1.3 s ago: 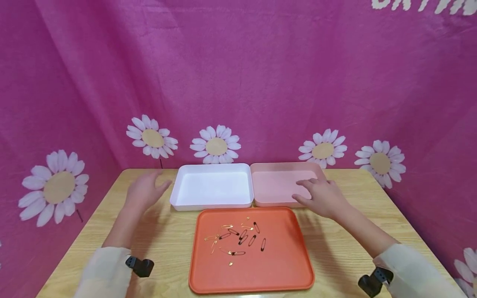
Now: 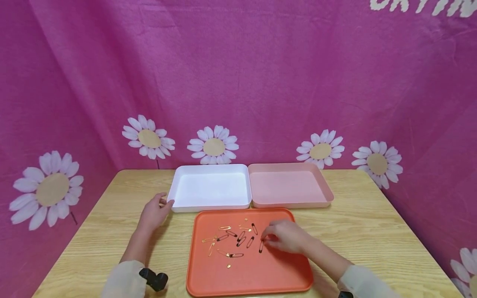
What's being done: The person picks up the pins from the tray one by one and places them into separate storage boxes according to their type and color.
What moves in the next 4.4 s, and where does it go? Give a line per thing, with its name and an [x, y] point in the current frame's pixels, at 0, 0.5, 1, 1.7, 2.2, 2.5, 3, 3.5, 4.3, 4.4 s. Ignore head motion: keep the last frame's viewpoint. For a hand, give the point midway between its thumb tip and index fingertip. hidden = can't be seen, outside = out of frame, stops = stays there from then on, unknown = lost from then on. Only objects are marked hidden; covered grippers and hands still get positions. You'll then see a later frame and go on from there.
black safety pin: [261, 246] [261, 247] [258, 241] [259, 226] [257, 205] [252, 202] [242, 195] [236, 192] [228, 186] [227, 186]
right hand: [266, 237] [265, 240] [265, 238] [268, 226] [267, 207] [260, 202] [252, 195] [245, 193] [236, 188] [235, 188]

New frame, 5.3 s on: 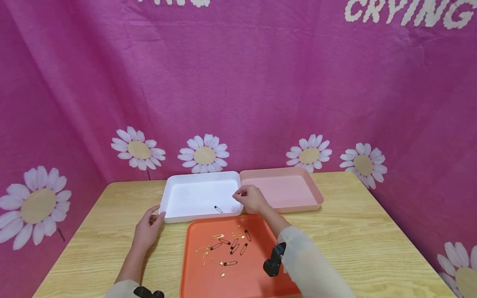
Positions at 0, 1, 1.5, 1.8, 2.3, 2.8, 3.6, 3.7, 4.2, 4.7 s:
black safety pin: [247, 235] [247, 235] [247, 235] [247, 235] [247, 235] [247, 235] [244, 234] [244, 234] [247, 228] [247, 218]
right hand: [238, 194] [247, 202] [251, 209] [252, 218] [253, 233] [252, 235] [253, 232] [253, 232] [256, 227] [256, 218]

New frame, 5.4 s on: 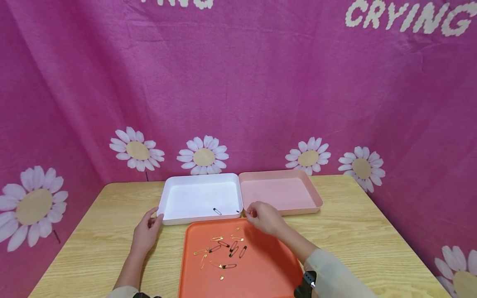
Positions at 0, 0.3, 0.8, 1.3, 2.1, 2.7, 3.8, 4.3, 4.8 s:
black safety pin: [241, 213] [238, 210] [234, 206] [231, 203] [226, 201] [223, 200] [223, 212] stops
right hand: [250, 213] [247, 211] [243, 207] [240, 204] [236, 202] [232, 201] [234, 199] [238, 203] [243, 210]

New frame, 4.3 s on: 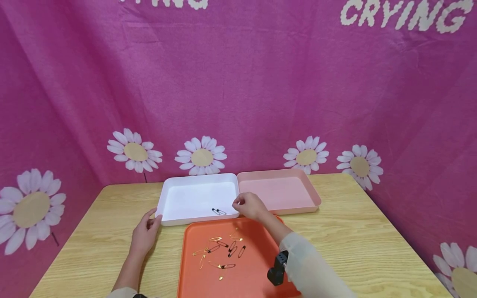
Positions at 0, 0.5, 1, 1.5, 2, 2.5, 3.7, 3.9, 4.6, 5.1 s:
black safety pin: [241, 252] [241, 252] [241, 252] [241, 252] [241, 252] [241, 251] [244, 246] [247, 242] [244, 224] [242, 214]
right hand: [237, 203] [242, 209] [244, 222] [248, 240] [246, 244] [248, 244] [251, 239] [253, 236] [252, 224] [249, 216]

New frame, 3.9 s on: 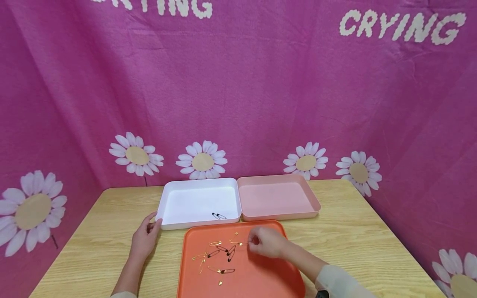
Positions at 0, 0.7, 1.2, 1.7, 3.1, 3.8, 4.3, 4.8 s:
black safety pin: [247, 247] [245, 228] [242, 218] [236, 213] [233, 204] [229, 202] [223, 201] [223, 212]
right hand: [253, 241] [252, 228] [249, 220] [245, 214] [241, 206] [236, 204] stops

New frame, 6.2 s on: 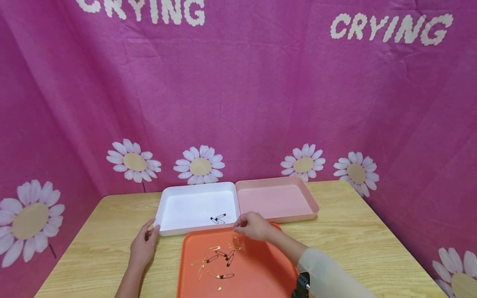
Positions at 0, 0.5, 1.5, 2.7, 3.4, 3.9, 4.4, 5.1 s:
black safety pin: [227, 276] [227, 276] [227, 276] [226, 270] [230, 254] [232, 245] [234, 236] [233, 226]
right hand: [237, 226] [238, 245] [236, 269] [236, 264] [239, 256] [240, 244] [240, 236] [239, 227]

